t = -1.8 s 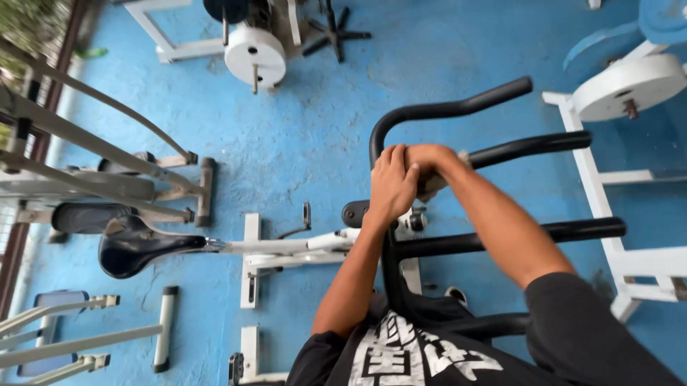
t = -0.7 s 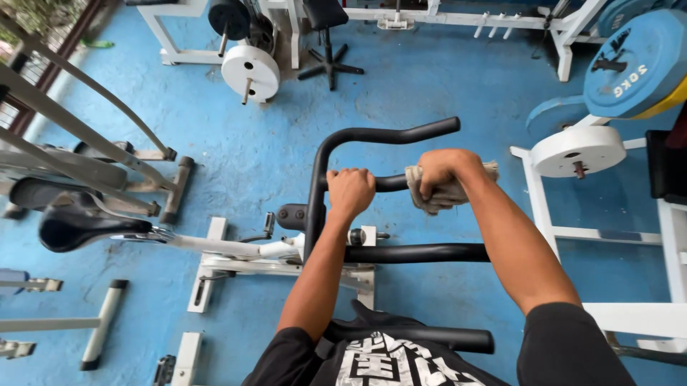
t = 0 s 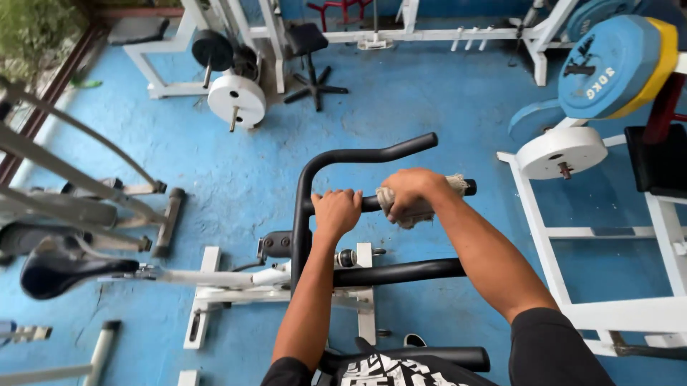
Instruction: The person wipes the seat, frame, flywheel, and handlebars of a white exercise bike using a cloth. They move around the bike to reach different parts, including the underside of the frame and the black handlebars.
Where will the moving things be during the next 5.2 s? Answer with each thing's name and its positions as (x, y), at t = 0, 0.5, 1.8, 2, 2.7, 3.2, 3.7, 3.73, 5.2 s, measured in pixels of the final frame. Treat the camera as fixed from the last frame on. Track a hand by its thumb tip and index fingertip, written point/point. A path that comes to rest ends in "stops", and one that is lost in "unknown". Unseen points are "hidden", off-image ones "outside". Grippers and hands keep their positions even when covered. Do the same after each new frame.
beige cleaning cloth: (414, 208) (409, 201) (390, 208) (421, 206) (416, 209) (404, 208) (379, 206) (380, 209) (402, 199)
left hand: (358, 193)/(351, 204) (359, 193)/(350, 202) (357, 187)/(353, 199) (359, 190)/(353, 198) (366, 197)/(360, 202) (358, 184)/(358, 195) (360, 185)/(356, 189) (359, 187)/(355, 190) (350, 187)/(342, 193)
right hand: (390, 227)/(389, 207) (390, 222)/(388, 204) (388, 214)/(389, 210) (421, 210)/(421, 199) (417, 220)/(413, 199) (404, 218)/(401, 194) (383, 216)/(378, 200) (389, 217)/(382, 199) (410, 198)/(414, 185)

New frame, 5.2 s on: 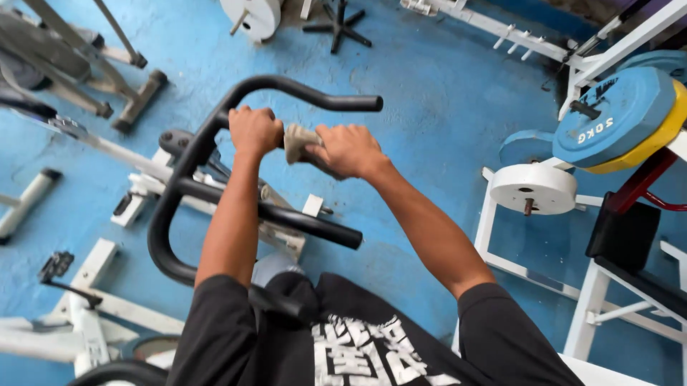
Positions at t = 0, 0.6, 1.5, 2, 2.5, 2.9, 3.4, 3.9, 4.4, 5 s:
beige cleaning cloth: (305, 146) (312, 154) (337, 130) (313, 150) (256, 134) (236, 116) (283, 141) (385, 152) (350, 111) (246, 95)
left hand: (278, 119)/(272, 124) (272, 112)/(267, 113) (267, 138)/(248, 128) (297, 165)/(284, 171) (310, 161)/(299, 167) (317, 159)/(305, 165) (272, 163)/(271, 165) (348, 160)/(329, 160) (363, 111)/(356, 121) (357, 101)/(339, 99)
right hand: (310, 147)/(327, 139) (316, 158)/(331, 142) (359, 150)/(324, 139) (318, 158)/(296, 139) (260, 135)/(244, 96) (246, 129)/(234, 86) (299, 144)/(270, 102) (403, 154)/(367, 125) (359, 120)/(354, 97) (264, 94)/(250, 80)

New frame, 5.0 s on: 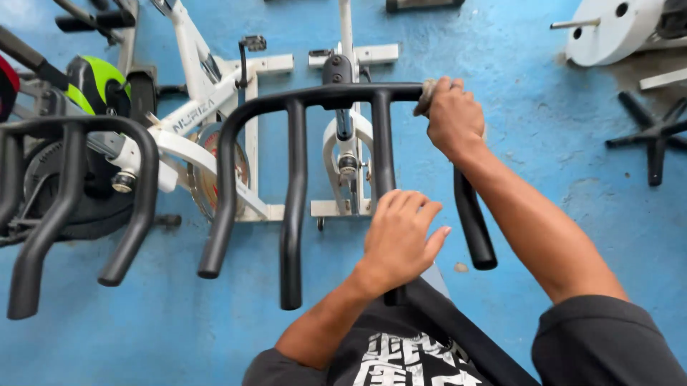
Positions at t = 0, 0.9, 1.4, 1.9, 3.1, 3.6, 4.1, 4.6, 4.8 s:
beige cleaning cloth: (427, 96) (418, 105) (445, 170) (450, 218) (377, 95) (416, 100) (445, 186) (475, 244) (467, 222)
left hand: (446, 231)/(439, 206) (435, 231)/(429, 220) (396, 231)/(414, 219) (414, 224)/(414, 215) (413, 224)/(424, 201) (405, 219)/(390, 198) (455, 256)/(433, 228) (497, 285)/(484, 255) (498, 261)/(481, 235)
right hand: (439, 113)/(447, 90) (435, 125)/(445, 92) (443, 196)/(470, 170) (455, 238)/(471, 222) (399, 109)/(379, 80) (426, 111)/(427, 94) (434, 202)/(437, 195) (465, 235)/(459, 245) (460, 209)/(451, 218)

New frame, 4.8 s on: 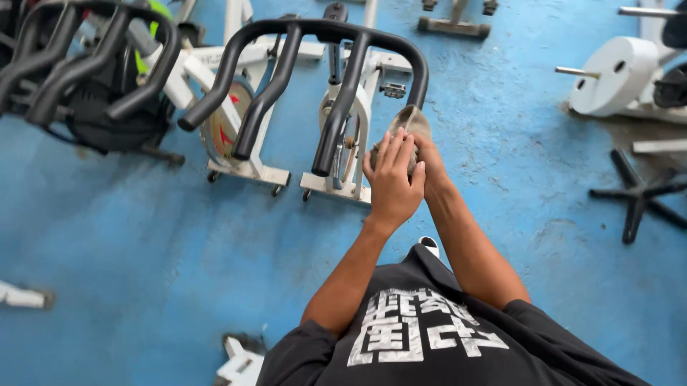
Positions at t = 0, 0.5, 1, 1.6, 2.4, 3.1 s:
beige cleaning cloth: (408, 129) (413, 105) (414, 50) (388, 15) outside (339, 34)
left hand: (423, 160)/(413, 132) (435, 143)/(415, 128) (418, 114)/(409, 115) (387, 113)/(379, 127) outside (254, 9)/(241, 18)
right hand: (408, 124)/(400, 133) (404, 111)/(405, 106) (408, 61)/(409, 49) (393, 7)/(391, 16) outside (327, 24)/(340, 43)

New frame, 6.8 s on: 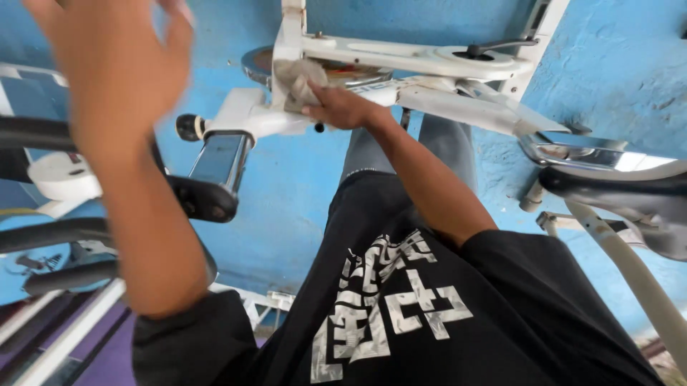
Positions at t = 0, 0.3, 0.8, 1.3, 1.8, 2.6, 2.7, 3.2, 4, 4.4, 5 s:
beige cleaning cloth: (299, 81) (321, 73) (283, 53) (284, 52) (278, 61) (330, 89) (325, 88) (344, 77) (313, 77) (349, 78) (349, 70)
right hand: (307, 112)/(311, 92) (314, 82)/(314, 90) (270, 54)/(276, 42) (277, 34)/(278, 37) (267, 56)/(264, 56) (318, 76)/(319, 78) (307, 77)/(313, 81) (337, 57)/(343, 66) (313, 74)/(327, 82) (357, 73)/(360, 75) (357, 73)/(360, 83)

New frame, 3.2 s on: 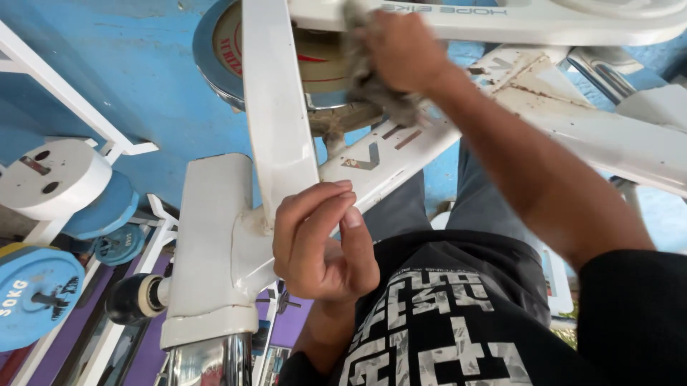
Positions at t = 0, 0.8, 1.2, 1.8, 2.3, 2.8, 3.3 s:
beige cleaning cloth: (376, 73) (325, 95) (386, 78) (384, 60) (352, 61) (330, 54) (415, 20)
left hand: (353, 210)/(351, 195) (352, 202)/(353, 189) (351, 204)/(352, 189) (359, 200)/(364, 187) (358, 202)/(362, 187) (353, 199)/(357, 182) (390, 215)/(395, 203)
right hand: (361, 39)/(370, 47) (324, 92)/(349, 95) (401, 70)/(404, 67) (399, 65)/(403, 79) (382, 71)/(384, 74) (359, 63)/(357, 66) (446, 41)/(429, 47)

